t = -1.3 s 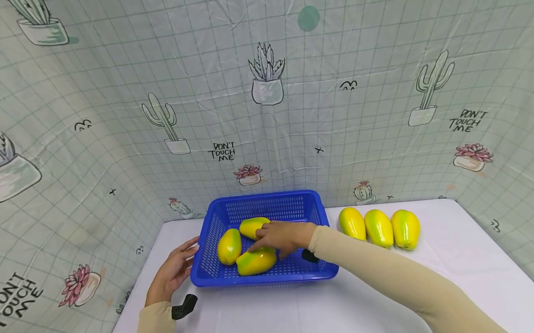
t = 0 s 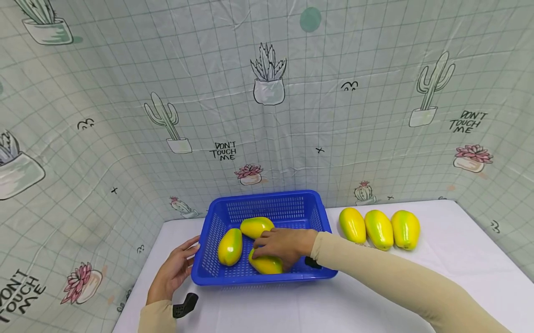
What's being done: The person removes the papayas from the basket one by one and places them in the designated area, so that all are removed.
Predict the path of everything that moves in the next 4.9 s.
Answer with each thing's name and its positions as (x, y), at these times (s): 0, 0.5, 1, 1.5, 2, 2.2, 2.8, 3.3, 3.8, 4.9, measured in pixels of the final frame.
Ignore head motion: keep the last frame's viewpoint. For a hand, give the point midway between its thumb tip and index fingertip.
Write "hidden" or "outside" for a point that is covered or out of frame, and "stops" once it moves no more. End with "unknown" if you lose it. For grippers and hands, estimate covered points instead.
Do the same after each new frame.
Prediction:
yellow-green papaya: (266, 262) (271, 261) (274, 261) (277, 260) (291, 241) (300, 235) (336, 224) (355, 241) (362, 253) (368, 267)
right hand: (269, 264) (272, 263) (277, 262) (279, 261) (290, 242) (298, 236) (333, 223) (351, 239) (358, 251) (362, 265)

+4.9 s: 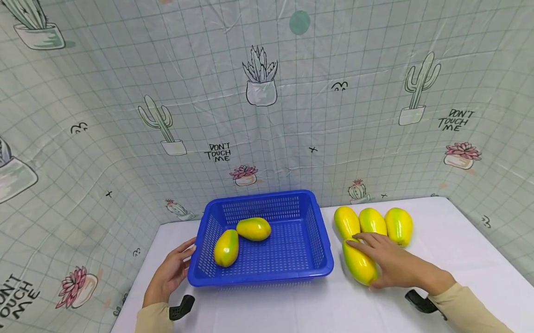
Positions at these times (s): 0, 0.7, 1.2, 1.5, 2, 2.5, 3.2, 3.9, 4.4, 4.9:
yellow-green papaya: (360, 263) (362, 264) (350, 263) (352, 272) stops
right hand: (357, 263) (357, 265) (351, 262) (347, 254) (335, 232) (318, 225) (293, 225) (277, 229) (267, 231) (258, 233)

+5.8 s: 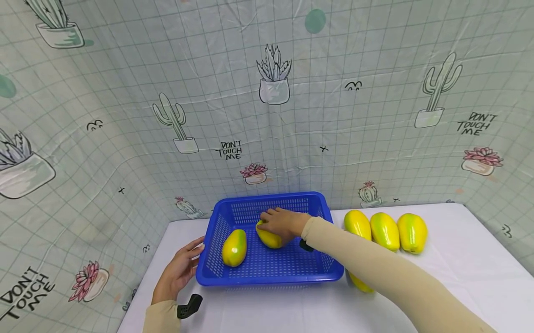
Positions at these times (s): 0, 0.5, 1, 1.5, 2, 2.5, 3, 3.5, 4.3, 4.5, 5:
yellow-green papaya: (270, 234) (279, 240) (284, 242) (287, 245) (289, 245) (305, 235) (336, 232) (366, 238) (398, 250) (404, 257) (406, 267)
right hand: (270, 236) (280, 241) (285, 248) (284, 250) (287, 248) (303, 239) (332, 236) (360, 241) (391, 253) (396, 259) (397, 268)

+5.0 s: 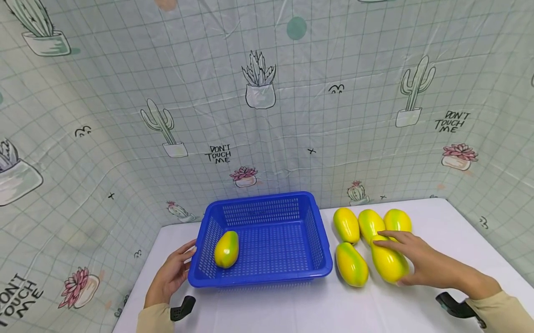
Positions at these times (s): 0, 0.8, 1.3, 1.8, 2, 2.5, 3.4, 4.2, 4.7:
yellow-green papaya: (390, 259) (388, 265) (386, 263) (384, 263) (379, 254) stops
right hand: (383, 262) (382, 267) (381, 265) (380, 263) (376, 256) (356, 240) (300, 233) (269, 237) (257, 240)

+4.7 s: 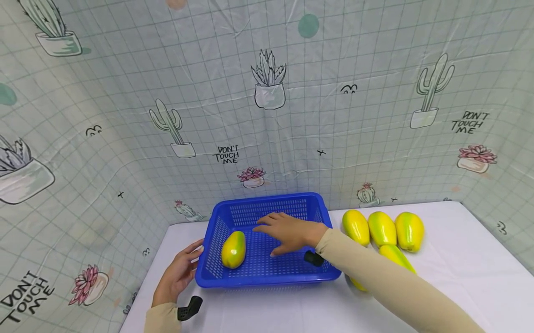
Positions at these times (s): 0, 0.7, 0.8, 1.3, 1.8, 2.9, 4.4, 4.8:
yellow-green papaya: (234, 250) (234, 250) (234, 250) (234, 250) (234, 250) (233, 254) (270, 234) (287, 227)
right hand: (264, 242) (252, 243) (251, 243) (244, 245) (239, 247) (234, 256) (268, 234) (286, 228)

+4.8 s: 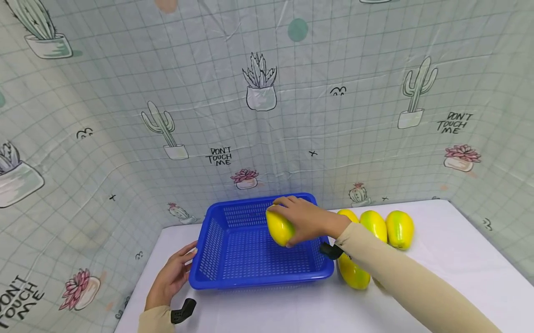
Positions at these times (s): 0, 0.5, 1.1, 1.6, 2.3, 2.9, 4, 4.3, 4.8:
yellow-green papaya: (280, 227) (304, 221) (330, 218) (355, 227) (379, 239) (403, 243) (424, 268) (422, 270) (420, 269)
right hand: (279, 228) (302, 221) (328, 219) (352, 227) (375, 239) (399, 245) (417, 268) (416, 272) (413, 271)

